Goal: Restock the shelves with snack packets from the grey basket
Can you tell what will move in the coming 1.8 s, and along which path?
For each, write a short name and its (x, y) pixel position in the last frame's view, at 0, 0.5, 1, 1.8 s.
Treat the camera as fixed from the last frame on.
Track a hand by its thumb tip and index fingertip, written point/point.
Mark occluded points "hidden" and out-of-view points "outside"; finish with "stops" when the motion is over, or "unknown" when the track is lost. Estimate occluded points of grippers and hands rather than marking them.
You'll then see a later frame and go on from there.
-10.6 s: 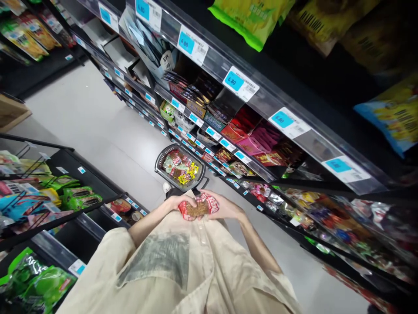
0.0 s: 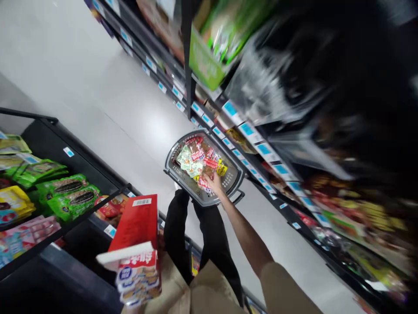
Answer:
red and clear snack packets: (208, 174) (278, 295) outside hidden
right hand: (204, 175)/(206, 173) outside/(278, 263) outside unknown

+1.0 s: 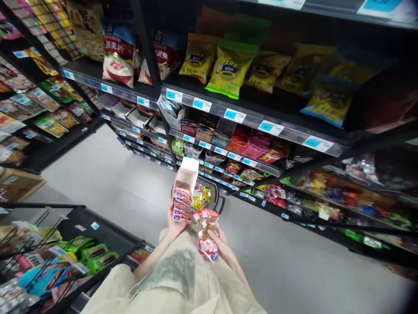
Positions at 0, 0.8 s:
red and clear snack packets: (207, 234) (216, 216)
right hand: (208, 229)/(209, 223) (213, 228)/(218, 216)

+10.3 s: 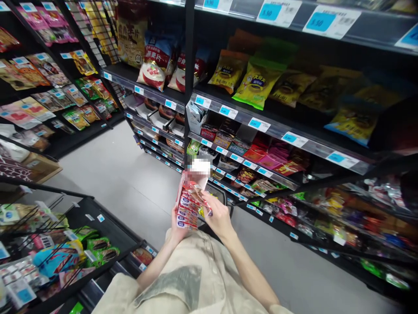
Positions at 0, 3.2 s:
red and clear snack packets: (198, 195) (187, 198)
left hand: (180, 204)/(186, 203) (174, 217)/(178, 218)
right hand: (207, 204)/(200, 196) (177, 195)/(177, 195)

